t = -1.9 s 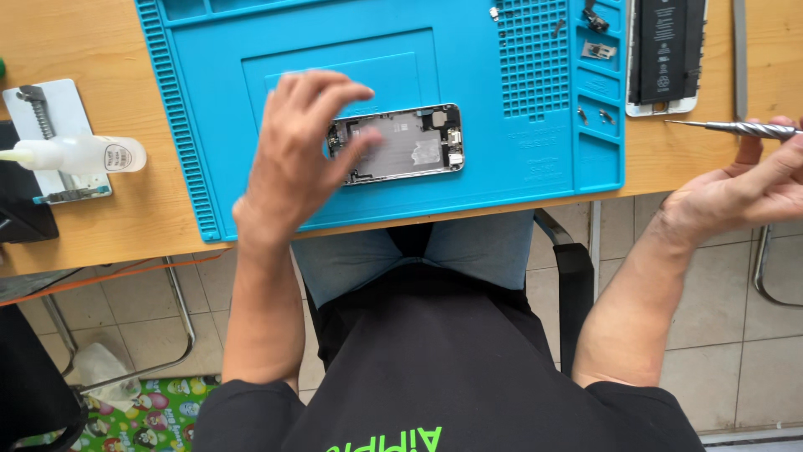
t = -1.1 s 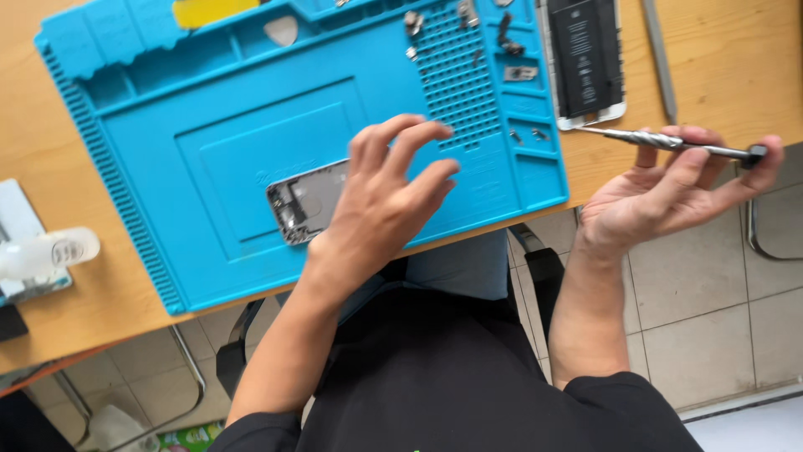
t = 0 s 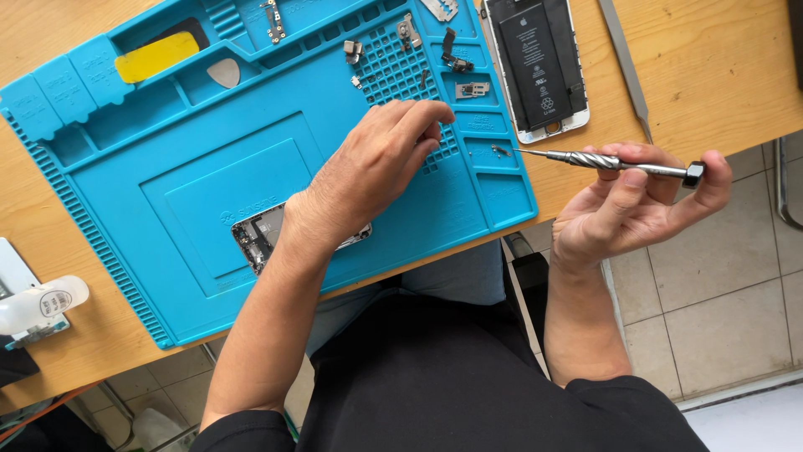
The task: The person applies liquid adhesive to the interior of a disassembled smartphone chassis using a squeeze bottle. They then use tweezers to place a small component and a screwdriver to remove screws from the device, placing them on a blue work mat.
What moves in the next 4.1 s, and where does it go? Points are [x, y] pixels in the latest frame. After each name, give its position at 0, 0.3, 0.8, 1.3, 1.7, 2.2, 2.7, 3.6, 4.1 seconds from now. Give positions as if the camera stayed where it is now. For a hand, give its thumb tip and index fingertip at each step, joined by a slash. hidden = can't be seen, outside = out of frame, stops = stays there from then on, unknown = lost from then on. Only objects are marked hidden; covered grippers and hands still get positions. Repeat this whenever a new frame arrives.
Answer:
silver precision screwdriver: [611, 162] [610, 161] [613, 162] [618, 167] [623, 170] [626, 169] [620, 167] stops
tiny metal bracket: [440, 167] [440, 167] hidden hidden hidden hidden hidden [445, 133] hidden
left hand: [436, 141]/[449, 121] [413, 134]/[430, 112] [438, 121]/[432, 135] [453, 142]/[486, 144] [482, 132]/[488, 143] [480, 120]/[475, 121] [443, 121]/[444, 116] [426, 136]/[435, 141] [462, 140]/[473, 154]
right hand: [639, 169]/[711, 162] [639, 169]/[711, 161] [641, 172]/[713, 164] [647, 176]/[719, 173] [652, 181]/[725, 178] [656, 179]/[728, 178] [651, 178]/[720, 177] [645, 172]/[714, 168] [644, 172]/[710, 165]

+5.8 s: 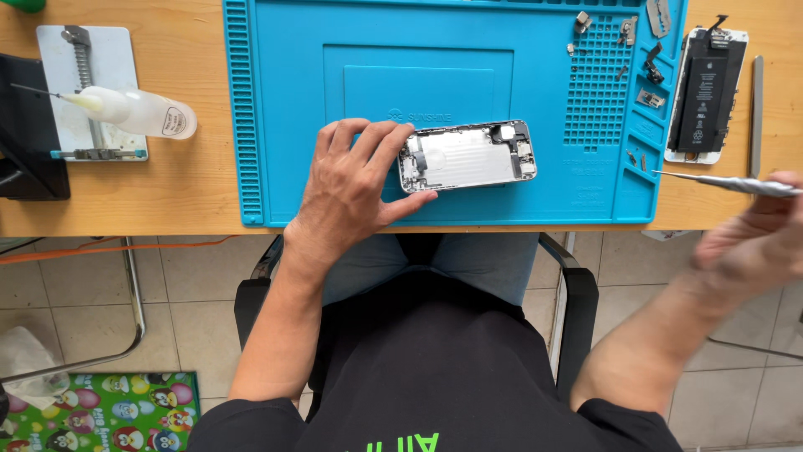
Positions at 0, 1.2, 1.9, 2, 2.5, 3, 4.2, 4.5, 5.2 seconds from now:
silver precision screwdriver: [743, 185] [552, 159] [546, 155] [546, 155] [543, 147] [539, 152] [536, 147] [530, 140] [531, 134]
open smartphone chassis: [465, 156] [491, 160] [491, 162] [491, 162] [489, 161] [490, 160] [489, 160] [486, 158] [482, 157]
left hand: [436, 191]/[408, 128] [476, 214]/[432, 159] [473, 212]/[433, 160] [473, 212]/[433, 160] [473, 212]/[433, 158] [473, 211]/[432, 159] [474, 204]/[432, 160] stops
right hand: outside/[790, 191] [580, 163]/[565, 166] [573, 155]/[559, 160] [574, 154]/[560, 159] [566, 153]/[556, 141] [569, 152]/[561, 158] [537, 155]/[549, 147] [538, 155]/[542, 138] [550, 134]/[536, 100]

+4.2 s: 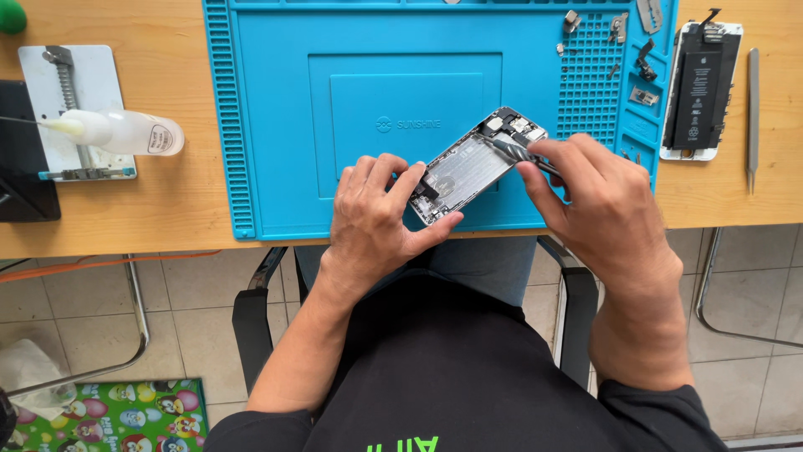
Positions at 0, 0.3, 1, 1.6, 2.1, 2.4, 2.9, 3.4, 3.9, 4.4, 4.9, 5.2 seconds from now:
silver precision screwdriver: [522, 154] [516, 148] [515, 143] [516, 142] [519, 144] [485, 168] [519, 156] [515, 156] [515, 158] [492, 155] [493, 155] [501, 154]
right hand: [524, 163]/[536, 154] [525, 162]/[527, 146] [535, 143]/[519, 109] [535, 142]/[516, 113] [541, 151]/[538, 151] [505, 168]/[500, 175] [545, 157]/[538, 164] [541, 152]/[537, 163] [537, 153]/[533, 163] [509, 162]/[496, 137] [501, 166]/[470, 115] [493, 168]/[483, 114]

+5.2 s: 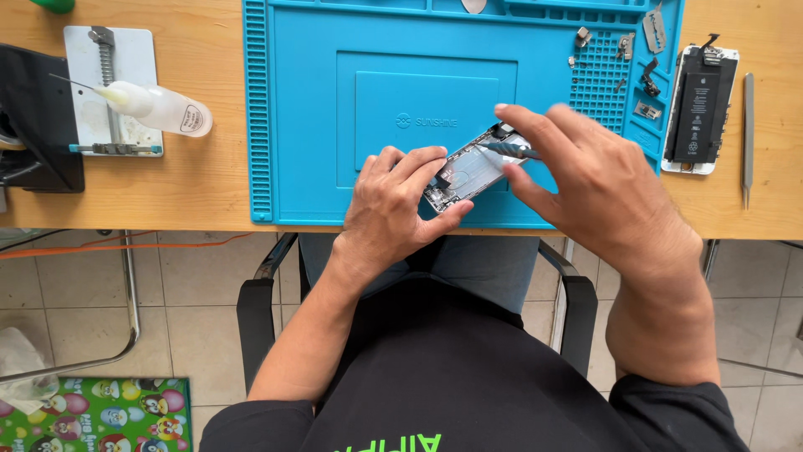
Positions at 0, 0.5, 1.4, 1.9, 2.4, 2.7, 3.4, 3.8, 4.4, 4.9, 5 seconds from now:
silver precision screwdriver: [517, 149] [522, 154] [539, 174] [548, 164] [544, 160] [541, 150] [546, 160] [559, 143] [476, 173] [668, 182] [673, 186]
left hand: [470, 204]/[443, 160] [471, 207]/[445, 161] [451, 176]/[447, 154] [439, 143]/[437, 147] [435, 136]/[434, 145] [437, 120]/[430, 130] [428, 128]/[431, 125] [428, 126]/[434, 128] [432, 117]/[433, 116] [565, 137]/[563, 136] [633, 145]/[611, 156]
right hand: [508, 163]/[503, 110] [533, 158]/[512, 126] [558, 177]/[553, 161] [565, 164]/[559, 164] [562, 156]/[555, 161] [558, 141]/[557, 150] [574, 157]/[567, 164] [585, 147]/[580, 147] [489, 155]/[497, 156] [653, 165]/[657, 172] [659, 169]/[657, 172]

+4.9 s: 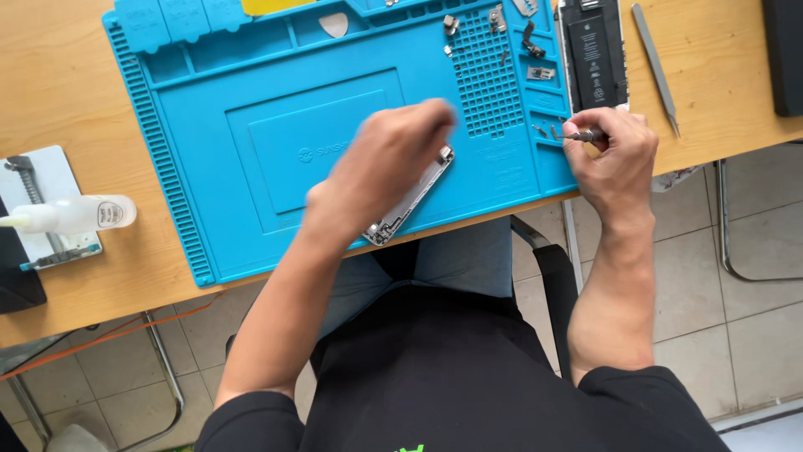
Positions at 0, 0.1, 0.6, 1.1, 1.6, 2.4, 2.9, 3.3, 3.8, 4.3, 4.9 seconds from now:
silver precision screwdriver: [585, 136] [592, 138] [593, 144] [626, 150] [637, 149] [431, 197] [414, 191] [410, 193] [408, 194] [386, 197] [397, 195]
open smartphone chassis: [408, 195] [408, 195] [408, 195] [408, 195] [408, 195] [397, 177] stops
left hand: [447, 131]/[447, 130] [516, 117]/[499, 134] [562, 112]/[549, 134] [545, 70]/[553, 89] [368, 243]/[333, 188] [388, 240]/[344, 203] [385, 239]/[343, 202] stops
right hand: [565, 124]/[571, 129] [573, 125]/[573, 129] [571, 124]/[574, 129] [606, 118]/[598, 123] [620, 126]/[618, 116] [459, 196]/[456, 200] [438, 188]/[434, 193] [435, 187]/[427, 193] [435, 189]/[427, 195] [411, 191]/[409, 204] [421, 187]/[414, 195]

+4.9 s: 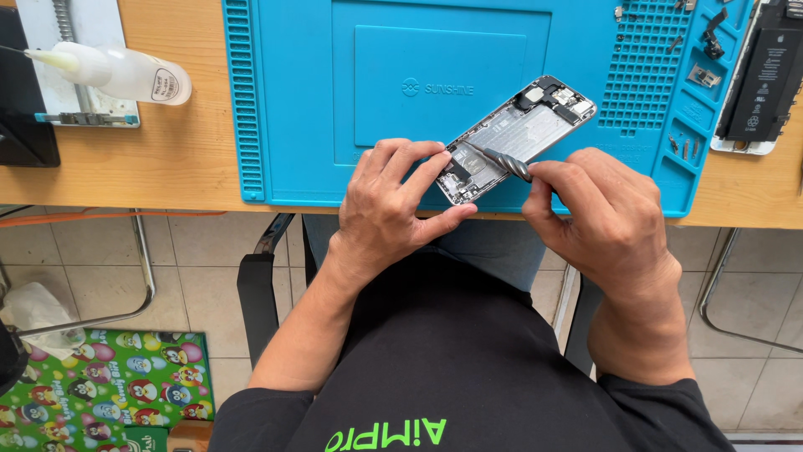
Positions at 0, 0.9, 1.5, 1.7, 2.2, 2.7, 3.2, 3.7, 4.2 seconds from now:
silver precision screwdriver: [517, 167] [500, 163] [495, 164] [490, 163] [497, 169] [520, 173] [591, 195] [574, 192] [516, 197]
left hand: [478, 208]/[444, 155] [476, 205]/[444, 156] [477, 206]/[444, 155] [478, 205]/[445, 156] [478, 206]/[445, 155] [480, 209]/[445, 157] [483, 215]/[451, 158] [485, 226]/[456, 158] [450, 178]/[442, 176]
right hand: [548, 167]/[540, 174] [510, 176]/[532, 186] [512, 186]/[506, 163] [498, 199]/[502, 160] [521, 185]/[510, 160] [536, 184]/[529, 164] [626, 191]/[618, 192] [605, 189]/[599, 188] [541, 195]/[535, 197]

